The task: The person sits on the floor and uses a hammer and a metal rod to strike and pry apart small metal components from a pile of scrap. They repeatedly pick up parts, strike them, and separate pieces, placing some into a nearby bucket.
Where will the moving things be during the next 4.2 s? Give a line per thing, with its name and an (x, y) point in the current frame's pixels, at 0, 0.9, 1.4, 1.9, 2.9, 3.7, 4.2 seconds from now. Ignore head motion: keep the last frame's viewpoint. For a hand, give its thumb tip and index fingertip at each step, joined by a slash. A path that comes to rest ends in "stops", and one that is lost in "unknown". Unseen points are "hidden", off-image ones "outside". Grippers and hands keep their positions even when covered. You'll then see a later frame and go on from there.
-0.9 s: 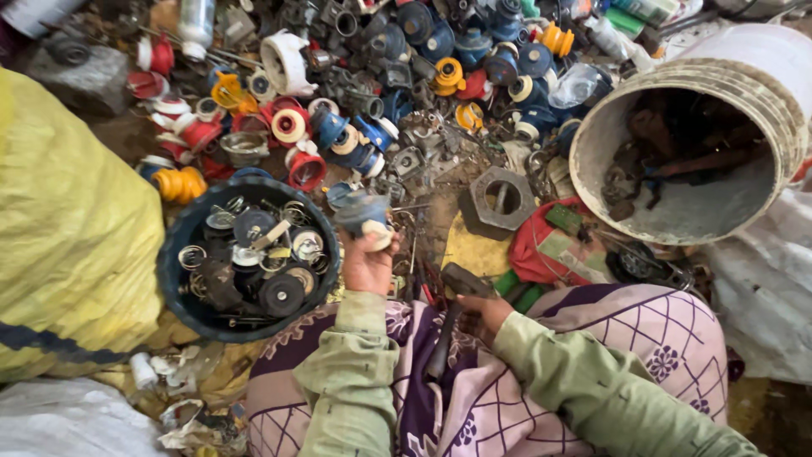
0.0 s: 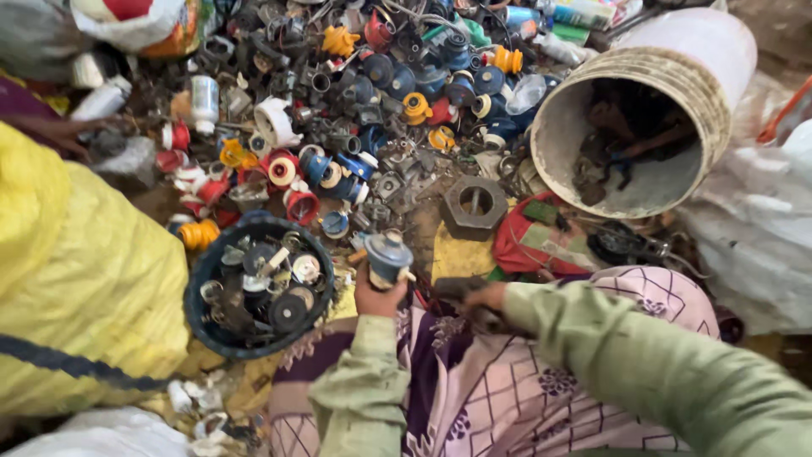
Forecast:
blue gas regulator: (388, 256) (453, 221) (463, 216) (456, 208) (447, 210) (442, 214) (440, 210)
steel hammer: (459, 293) (516, 163) (496, 184) (492, 171) (472, 186) (492, 173) (459, 185)
left hand: (408, 271)/(378, 246) (462, 243)/(437, 216) (466, 240)/(450, 224) (468, 232)/(446, 225) (462, 234)/(443, 227) (453, 235)/(433, 226) (453, 231)/(433, 224)
right hand: (454, 308)/(457, 312) (510, 200)/(521, 179) (501, 211)/(506, 225) (496, 198)/(502, 218) (481, 205)/(491, 234) (493, 201)/(492, 233) (464, 210)/(480, 241)

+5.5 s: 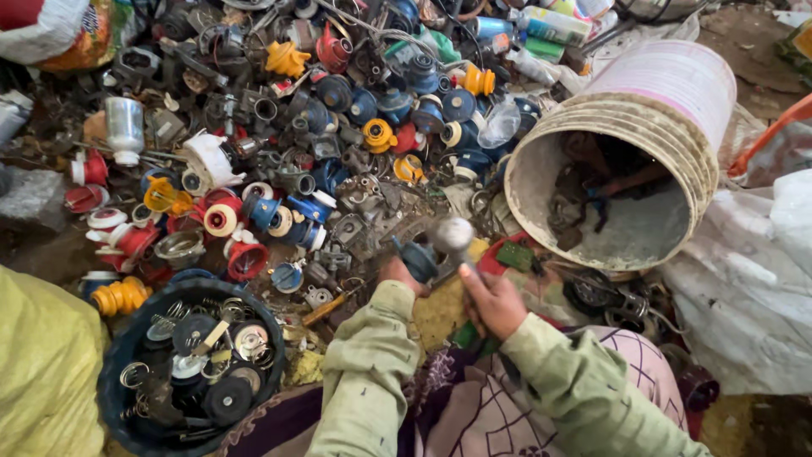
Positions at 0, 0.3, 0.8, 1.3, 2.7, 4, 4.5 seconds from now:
steel hammer: (453, 242) (429, 249) (440, 246) (431, 252) (472, 225) (442, 240) (444, 240)
right hand: (465, 273)/(467, 303) (443, 278)/(450, 311) (452, 274)/(463, 305) (444, 280)/(458, 312) (475, 259)/(476, 289) (451, 274)/(463, 307) (449, 275)/(462, 306)

